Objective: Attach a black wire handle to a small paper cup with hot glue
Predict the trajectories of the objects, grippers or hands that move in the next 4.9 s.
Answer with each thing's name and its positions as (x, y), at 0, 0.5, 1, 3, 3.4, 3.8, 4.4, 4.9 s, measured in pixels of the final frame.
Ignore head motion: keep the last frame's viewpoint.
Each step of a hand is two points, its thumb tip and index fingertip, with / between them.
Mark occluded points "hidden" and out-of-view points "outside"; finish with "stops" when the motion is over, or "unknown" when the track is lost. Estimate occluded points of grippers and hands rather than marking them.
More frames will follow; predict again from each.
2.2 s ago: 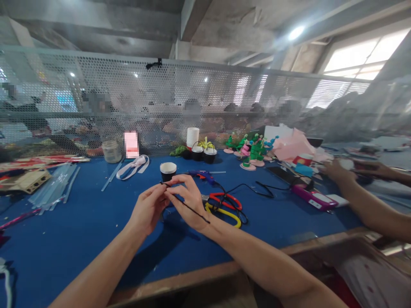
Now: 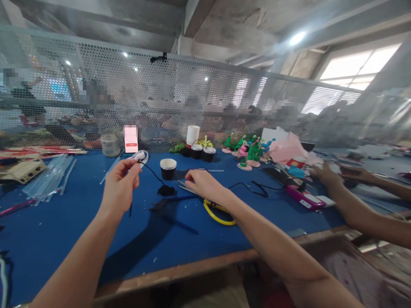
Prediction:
black wire: (133, 188) (136, 189) (138, 192) (139, 167) (142, 168) (142, 168) (145, 169) (148, 169)
red and yellow scissors: (213, 205) (212, 200) (212, 200) (186, 215) (180, 216) (180, 217) (179, 215) (176, 211)
left hand: (144, 165)/(140, 164) (148, 166)/(144, 165) (151, 169)/(148, 167) (139, 167)/(138, 166) (141, 170)/(143, 169) (142, 170)/(145, 170) (144, 171)/(147, 170) (147, 171)/(151, 172)
right hand: (188, 183)/(187, 182) (219, 207)/(221, 206) (204, 174)/(207, 173) (185, 191)/(167, 212) (181, 190)/(160, 214) (180, 191)/(162, 215) (180, 191)/(162, 214) (176, 189)/(157, 206)

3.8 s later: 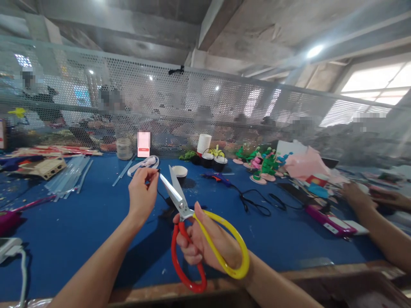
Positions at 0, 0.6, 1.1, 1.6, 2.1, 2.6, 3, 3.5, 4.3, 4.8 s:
black wire: (157, 172) (160, 173) (163, 174) (167, 177) (169, 179) (161, 208) (165, 213) (166, 208) (169, 211) (182, 188)
red and yellow scissors: (194, 226) (194, 224) (191, 219) (191, 217) (193, 218) (218, 202) (224, 207) (236, 212) stops
left hand: (157, 174)/(159, 174) (159, 175)/(161, 175) (162, 175)/(165, 177) (168, 179)/(170, 180) (169, 180)/(171, 182) (177, 184)/(171, 183) (183, 189)/(178, 188) (184, 189)/(180, 190) (186, 189)/(181, 189) (183, 190)/(181, 190)
right hand: (196, 199)/(176, 222) (196, 199)/(176, 220) (191, 196)/(171, 212) (192, 193)/(172, 211) (191, 194)/(174, 213) (215, 207)/(213, 195) (208, 200)/(207, 195) (182, 191)/(185, 189) (186, 187)/(188, 189) (186, 187)/(187, 188)

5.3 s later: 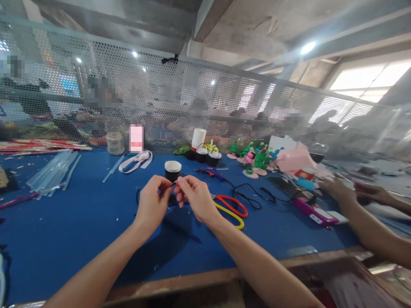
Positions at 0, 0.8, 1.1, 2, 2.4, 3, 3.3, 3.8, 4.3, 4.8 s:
black wire: (172, 185) (175, 186) (176, 186) (176, 185) (177, 185) (177, 187) (178, 187) (179, 188) (180, 189) (177, 187)
left hand: (169, 188)/(172, 189) (176, 187)/(176, 197) (176, 189)/(178, 196) (174, 189)/(177, 193) (174, 189)/(177, 191) (175, 190)/(174, 202) (176, 189)/(173, 202) (178, 192)/(176, 201) (177, 192)/(175, 201) (174, 190)/(174, 196)
right hand: (178, 178)/(177, 186) (180, 177)/(181, 181) (180, 177)/(182, 182) (181, 177)/(182, 182) (182, 176)/(183, 187) (183, 180)/(186, 190) (182, 179)/(186, 190) (183, 178)/(186, 194) (187, 173)/(188, 194) (182, 179)/(179, 189)

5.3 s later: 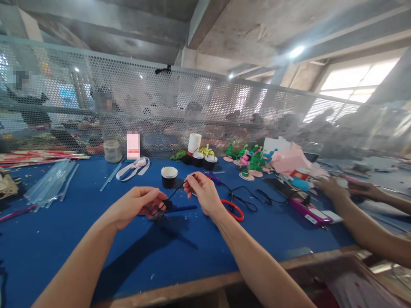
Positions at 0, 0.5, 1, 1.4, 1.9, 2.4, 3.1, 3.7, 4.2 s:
black wire: (172, 194) (173, 200) (174, 200) (170, 191) (166, 203) (169, 202) (170, 196) (168, 189) (167, 186)
left hand: (163, 191)/(167, 200) (176, 205)/(172, 212) (177, 206)/(172, 212) (164, 196)/(166, 198) (168, 199)/(170, 207) (170, 205)/(170, 210) (171, 205)/(165, 208) (170, 202)/(165, 203) (168, 197)/(164, 198)
right hand: (187, 176)/(187, 181) (176, 189)/(177, 188) (172, 194)/(175, 193) (179, 187)/(179, 182) (173, 197)/(175, 197) (172, 198)/(175, 199) (178, 191)/(179, 189) stops

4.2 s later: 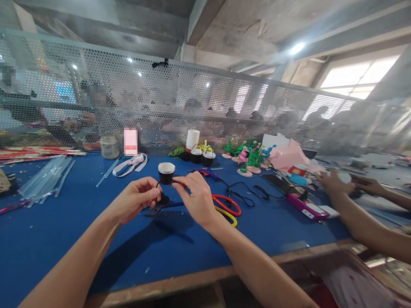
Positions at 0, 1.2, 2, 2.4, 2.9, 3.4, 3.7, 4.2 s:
black wire: (162, 181) (167, 191) (160, 182) (161, 180) (150, 172) (159, 192) (162, 195) (167, 197)
left hand: (162, 191)/(159, 192) (167, 195)/(167, 200) (161, 187)/(160, 191) (162, 185)/(162, 188) (158, 179)/(159, 179) (154, 177)/(156, 176) (160, 181)/(159, 181) (158, 180)/(159, 186)
right hand: (174, 183)/(173, 183) (174, 184)/(169, 184) (174, 184)/(174, 180) (176, 182)/(172, 184) (170, 183)/(169, 179) (174, 182)/(172, 184) (177, 181)/(176, 187) (181, 176)/(180, 186)

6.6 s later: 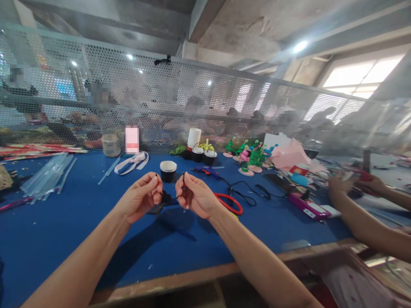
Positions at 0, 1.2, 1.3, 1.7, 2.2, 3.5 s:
black wire: (170, 199) (135, 205) (135, 205) (135, 205) (135, 205) (169, 177)
black yarn bundle: (165, 198) (165, 198) (162, 198) (162, 183) (153, 179) (144, 158)
left hand: (161, 179)/(158, 183) (156, 167)/(156, 170) (161, 172)/(162, 175) (159, 187)/(160, 184) (152, 184)/(153, 181) (165, 164)/(170, 166)
right hand: (185, 173)/(181, 185) (169, 202)/(173, 195) (162, 199)/(167, 191) (157, 191)/(159, 183) (157, 183)/(155, 175) (184, 167)/(180, 171)

